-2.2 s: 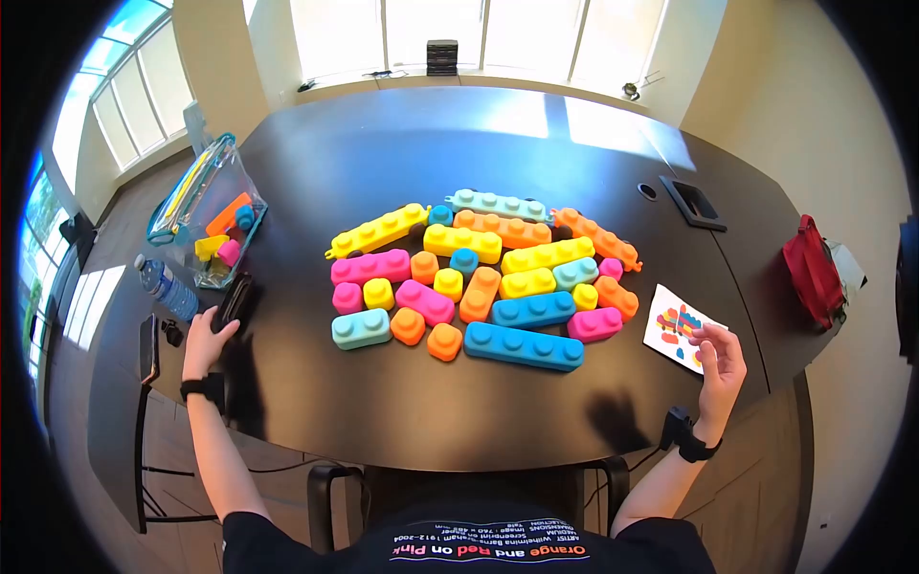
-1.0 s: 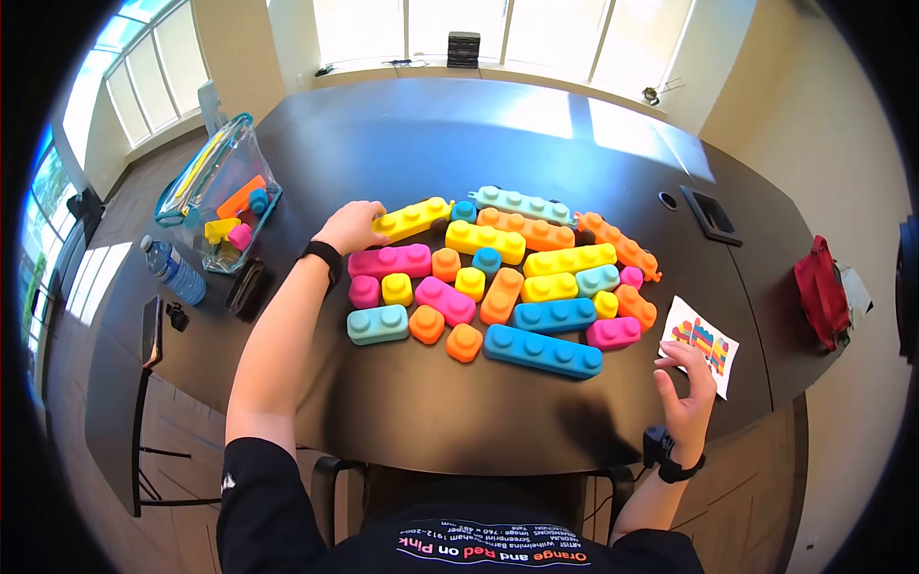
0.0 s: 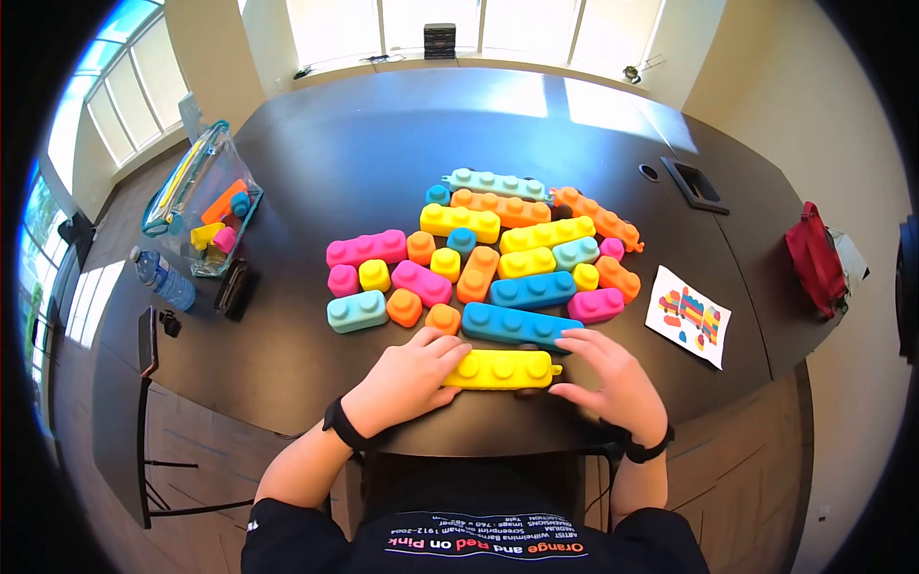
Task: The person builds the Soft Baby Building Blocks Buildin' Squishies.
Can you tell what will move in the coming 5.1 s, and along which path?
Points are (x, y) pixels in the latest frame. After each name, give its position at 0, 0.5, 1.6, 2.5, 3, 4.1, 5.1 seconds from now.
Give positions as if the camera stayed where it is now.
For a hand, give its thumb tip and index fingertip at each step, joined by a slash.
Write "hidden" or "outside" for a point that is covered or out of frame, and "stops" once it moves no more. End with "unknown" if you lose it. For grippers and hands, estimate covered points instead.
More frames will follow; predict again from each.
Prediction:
yellow wheeled base: (495, 369) (491, 366) (479, 354) (484, 355) (486, 358) (484, 357) (483, 372)
pink one-stud block: (343, 280) (343, 280) (341, 278) (433, 345) stops
pink three-stud block: (366, 248) (366, 248) (366, 248) (366, 248) (366, 248) (359, 239) (502, 347)
left hand: (452, 388)/(468, 345) (451, 382)/(454, 342) (341, 282)/(335, 264) (439, 355)/(433, 326) (443, 365)/(440, 327) (334, 240)/(328, 225) (435, 362)/(438, 324)
right hand: (557, 381)/(566, 338) (541, 374)/(536, 350) (540, 361)/(532, 338) (540, 362)/(531, 336) (538, 362)/(529, 337) (539, 365)/(531, 338) (535, 359)/(523, 328)

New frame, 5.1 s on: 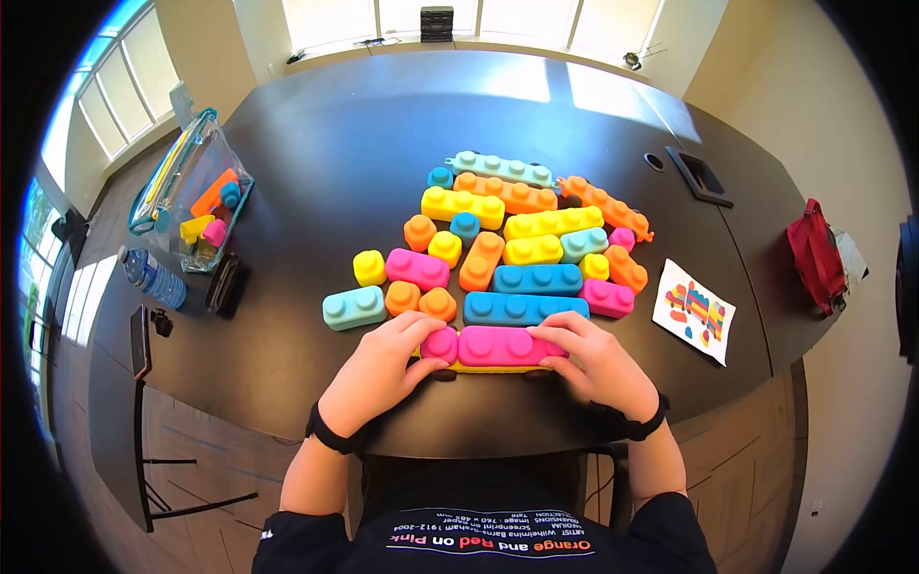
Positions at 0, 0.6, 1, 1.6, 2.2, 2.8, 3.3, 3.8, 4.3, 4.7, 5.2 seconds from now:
pink one-stud block: (439, 344) (442, 344) (441, 344) (435, 344) (440, 354) hidden hidden (421, 347) (426, 349) stops
pink three-stud block: (510, 346) (509, 347) (509, 346) (506, 347) (509, 350) (509, 352) (502, 352) (497, 351) (501, 362) (500, 368) (497, 368)
yellow one-stud block: (369, 267) (369, 267) (369, 267) (370, 266) (471, 341) (468, 344) (462, 344) (461, 342) (456, 352) (463, 342) (462, 343)
mint two-stud block: (353, 307) (353, 307) (353, 307) (353, 307) (353, 307) (353, 307) (353, 307) (355, 305) (500, 327) (528, 343) (522, 343)
left hand: (441, 363)/(443, 323) (443, 358)/(443, 324) (444, 358)/(440, 323) (369, 274)/(369, 243) (464, 361)/(483, 316) (468, 364)/(478, 318) (461, 371)/(470, 317) (341, 328)/(342, 286) (468, 355)/(487, 294) (452, 368)/(456, 314) (453, 361)/(455, 317)
right hand: (545, 358)/(533, 327) (542, 359)/(531, 331) (540, 358)/(518, 328) (539, 360)/(515, 330) (535, 361)/(510, 333) (532, 362)/(507, 333) (528, 367)/(501, 335) (527, 366)/(502, 334) (525, 356)/(524, 291) (544, 365)/(547, 322) (531, 354)/(538, 324)

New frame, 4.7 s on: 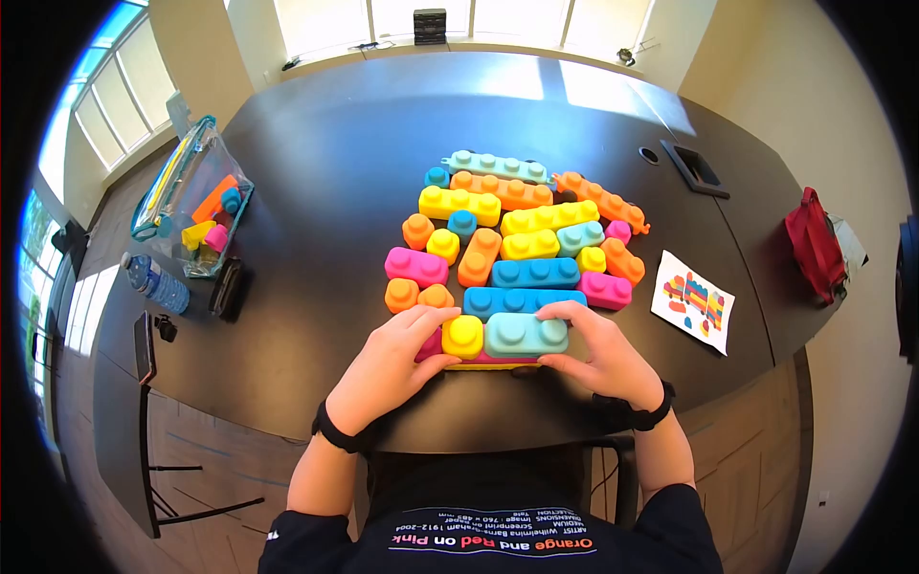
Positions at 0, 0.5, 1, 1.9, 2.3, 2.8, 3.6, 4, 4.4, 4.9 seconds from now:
yellow wheeled base: (485, 367) (483, 367) (484, 367) (468, 366) (470, 366) (486, 366) (462, 367) (498, 369) (485, 367) (486, 368)
mint two-stud block: (526, 334) (520, 335) (521, 335) (519, 334) (514, 337) (524, 336) (524, 337) (520, 349) (509, 356) (504, 357)
orange one-stud block: (418, 231) (418, 231) (418, 231) (417, 226) (487, 302) (495, 328) (496, 328) (492, 331) stops
orange one-stud block: (402, 294) (402, 294) (402, 294) (402, 294) (402, 294) (402, 294) (402, 266) (524, 297) (541, 326) (532, 327)
left hand: (452, 361)/(455, 308) (453, 354)/(454, 311) (452, 355)/(453, 310) (418, 237)/(412, 214) (481, 326)/(491, 267) (489, 349)/(488, 304) (402, 281)/(405, 238) (506, 326)/(546, 261) (468, 357)/(473, 309) (463, 361)/(463, 314)
right hand: (543, 356)/(544, 313) (530, 345)/(536, 316) (535, 350)/(537, 317) (532, 353)/(531, 314) (526, 351)/(531, 310) (521, 352)/(529, 310) (527, 353)/(529, 302) (532, 324)/(538, 254) (547, 348)/(544, 296) (538, 350)/(534, 302)

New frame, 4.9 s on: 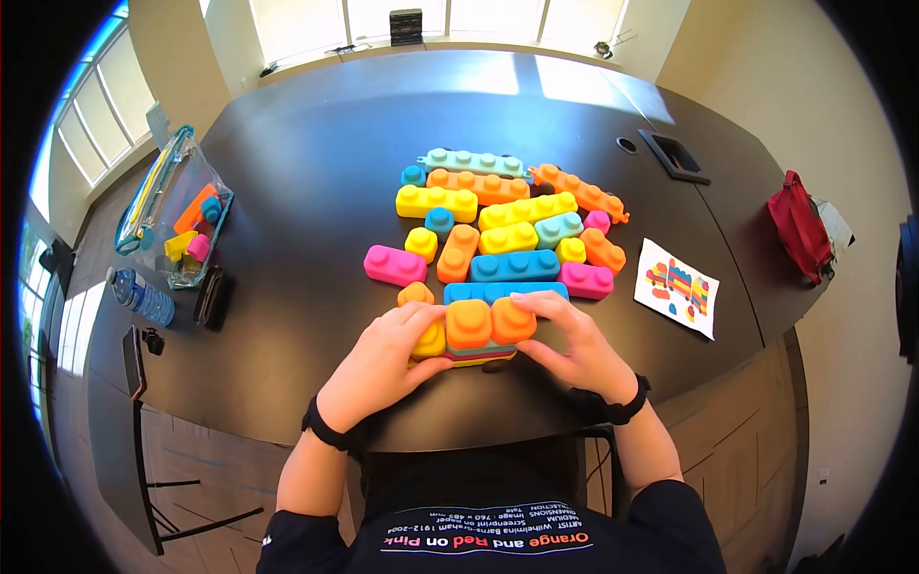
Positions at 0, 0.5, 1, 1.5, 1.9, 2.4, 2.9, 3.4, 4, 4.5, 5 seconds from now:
yellow wheeled base: (468, 363) (400, 355) (314, 250) (350, 245) (349, 246) (343, 250) stops
pink three-stud block: (480, 357) (406, 346) (319, 231) (355, 227) (357, 227) (350, 230) stops
yellow one-stud block: (429, 339) (348, 337) (274, 231) (318, 225) stops
mint two-stud block: (485, 352) (412, 339) (318, 216) (358, 212) stops
orange one-stud block: (468, 324) (379, 315) (289, 198) (335, 195) stops
orange one-stud block: (513, 320) (424, 305) (322, 179) (365, 180) stops
orange one-stud block: (415, 294) (415, 294) (415, 294) (415, 294) (415, 294) (357, 279) (377, 286) stops
mint wheeled base: (475, 164) (475, 164) (475, 164) (475, 164) (475, 164) (475, 164) (475, 164) (475, 164) (484, 166) (513, 136) (466, 340)
left hand: (445, 357)/(443, 311) (369, 353)/(357, 307) (295, 244)/(279, 207) (335, 239)/(318, 203) (336, 238)/(319, 197) (358, 293)/(353, 262) (370, 298)/(370, 268) (417, 220)/(414, 194) (464, 164)/(475, 145) (485, 147)/(493, 122) (437, 361)/(448, 320)
right hand: (520, 343)/(512, 295) (520, 350)/(514, 285) (517, 351)/(506, 299) (512, 355)/(501, 315) unknown

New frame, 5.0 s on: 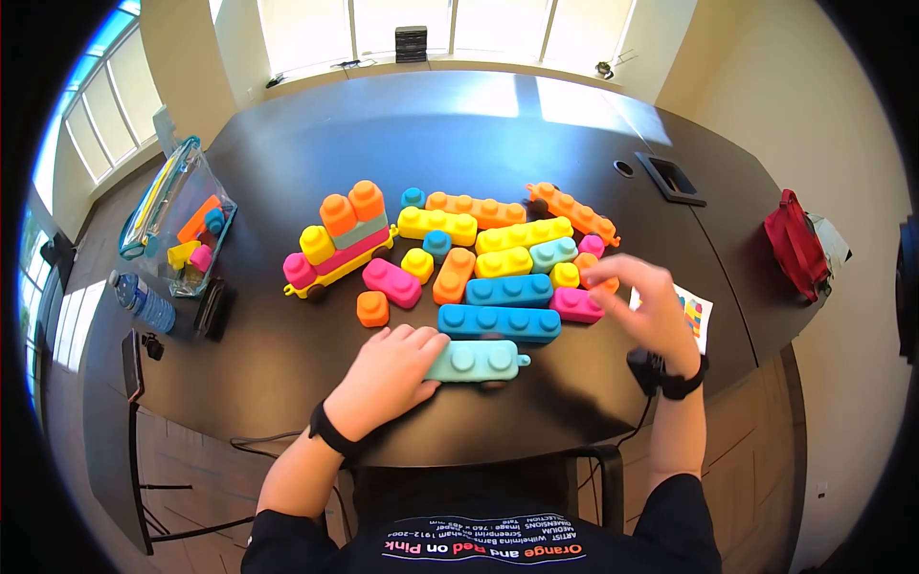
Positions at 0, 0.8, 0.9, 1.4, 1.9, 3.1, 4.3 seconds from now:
mint wheeled base: (459, 360) (472, 371) (471, 371) (465, 371) (474, 388) stops
orange four-stud block: (477, 210) (475, 209) (476, 208) (491, 293) (474, 366) stops
blue one-stud block: (437, 244) (437, 244) (437, 244) (437, 244) (437, 244) (437, 244) (390, 326)
left hand: (430, 379)/(442, 340) (430, 401)/(430, 348) (432, 399)/(432, 348) (419, 373)/(397, 300) (428, 383)/(422, 340) (425, 370)/(421, 340) (389, 332)/(389, 298)
right hand: (591, 290)/(590, 270) (512, 211)/(518, 202) (514, 207)/(520, 197) (564, 291)/(567, 267) (533, 370)/(537, 347) (526, 365)/(533, 341) (522, 366)/(528, 340)

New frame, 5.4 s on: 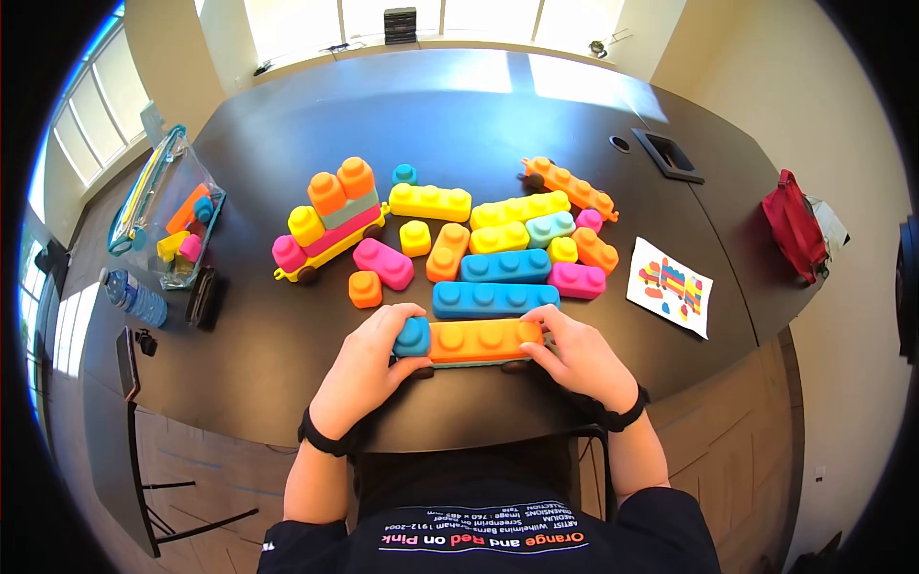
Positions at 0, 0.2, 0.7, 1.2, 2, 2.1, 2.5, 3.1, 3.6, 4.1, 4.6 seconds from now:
yellow three-stud block: (429, 202) (429, 202) (429, 202) (429, 202) (474, 218) (490, 262) (496, 328) stops
right hand: (524, 343)/(530, 318) (523, 344)/(530, 319) (528, 346)/(531, 313) (500, 161)/(507, 152) (518, 215)/(524, 199) (540, 263)/(541, 239) (544, 324)/(538, 296) (514, 338)/(511, 303) (530, 339)/(532, 300) stops

